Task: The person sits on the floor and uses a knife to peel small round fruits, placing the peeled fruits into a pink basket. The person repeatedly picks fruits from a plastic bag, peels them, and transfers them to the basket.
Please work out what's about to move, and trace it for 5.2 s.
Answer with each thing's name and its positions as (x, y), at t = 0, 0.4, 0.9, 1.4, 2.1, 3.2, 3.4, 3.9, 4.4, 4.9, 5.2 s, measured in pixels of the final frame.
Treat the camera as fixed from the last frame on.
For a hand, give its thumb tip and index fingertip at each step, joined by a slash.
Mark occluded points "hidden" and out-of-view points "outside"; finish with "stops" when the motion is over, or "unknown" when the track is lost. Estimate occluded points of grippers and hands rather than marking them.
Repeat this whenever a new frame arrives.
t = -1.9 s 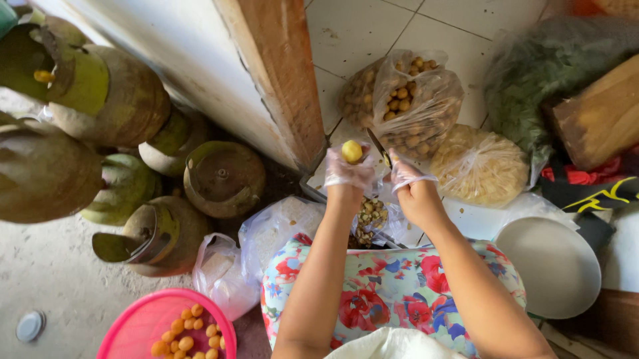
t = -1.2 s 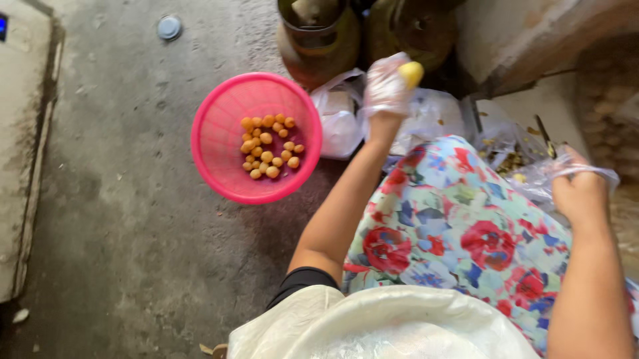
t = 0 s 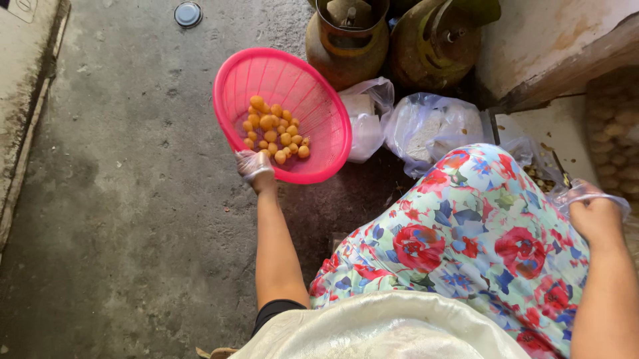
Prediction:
small knife with brown handle: (565, 177) (559, 180) (566, 177) (577, 196) outside outside outside outside outside stops
pink plastic basket: (283, 117) (291, 122) (234, 126) stops
left hand: (261, 154)/(250, 152) (257, 164)/(248, 162) (266, 171)/(258, 170) (324, 144)/(317, 148) (548, 152)/(557, 136) (577, 170)/(574, 169) (555, 177)/(553, 174) (600, 172)/(596, 162) (607, 181)/(598, 169) (600, 184)/(608, 167) (599, 191)/(614, 177)
right hand: (569, 191)/(575, 184) (563, 193)/(570, 186) (571, 188)/(577, 179) (581, 209)/(589, 201) outside outside outside outside outside outside outside

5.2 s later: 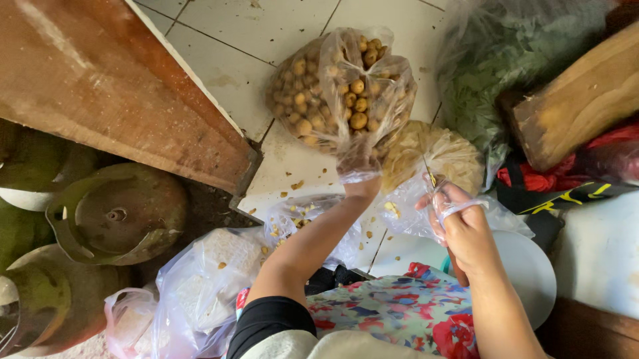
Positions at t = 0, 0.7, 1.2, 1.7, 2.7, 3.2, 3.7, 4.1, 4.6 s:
small knife with brown handle: (434, 183) (434, 184) (431, 188) (382, 217) (305, 238) (313, 241) (329, 224) (336, 225) (326, 222)
small round brownish fruit: hidden hidden hidden (339, 166) (313, 203) (317, 222) (331, 211) (329, 203) (327, 208)
left hand: (372, 157)/(368, 139) (371, 120)/(368, 118) (357, 114)/(351, 112) (334, 149)/(343, 166) (300, 200)/(305, 207) (299, 205)/(310, 206) (315, 199)/(321, 211) (311, 183)/(326, 191) (309, 184)/(320, 196)
right hand: (435, 196)/(429, 208) (436, 196)/(425, 207) (434, 201)/(423, 208) (389, 237)/(384, 232) (330, 260)/(312, 232) (339, 269)/(324, 246) (351, 252)/(339, 228) (353, 252)/(347, 237) (349, 247)/(337, 218)

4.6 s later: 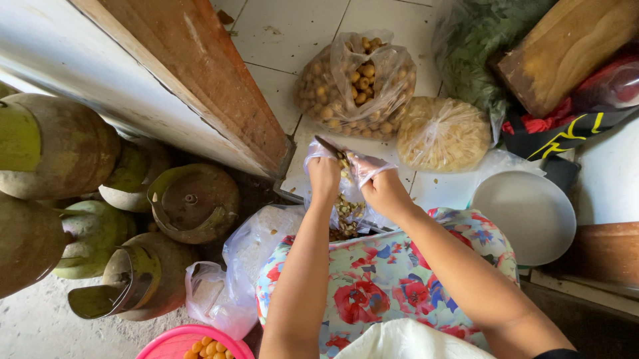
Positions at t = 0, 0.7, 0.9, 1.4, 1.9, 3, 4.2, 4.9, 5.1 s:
small knife with brown handle: (341, 157) (336, 165) (335, 162) (343, 151) (346, 148) (372, 158) (370, 152) (342, 147) (341, 153)
small round brownish fruit: (342, 160) (331, 154) (331, 153) (340, 158) (344, 157) (358, 146) (357, 147) (335, 162) (319, 157)
left hand: (326, 143)/(336, 152) (313, 142)/(328, 146) (313, 140)/(327, 149) (321, 139)/(333, 145) (332, 142)/(349, 143) (323, 145)/(317, 143) (328, 136)/(327, 129) (312, 134)/(331, 145) (292, 144)/(309, 144)
right hand: (361, 172)/(349, 153) (358, 180)/(345, 164) (359, 178)/(345, 161) (357, 168)/(346, 154) (356, 164)/(351, 158) (369, 148)/(356, 153) (366, 150)/(361, 156) (349, 163)/(346, 144) (352, 165)/(345, 144)

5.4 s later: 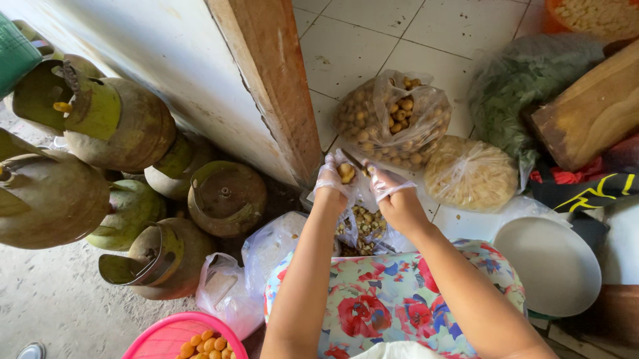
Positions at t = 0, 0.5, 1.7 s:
small knife with brown handle: (363, 170) (347, 181) (344, 179)
right hand: (377, 187)/(369, 167) (367, 198)/(353, 181) (363, 195)/(351, 173)

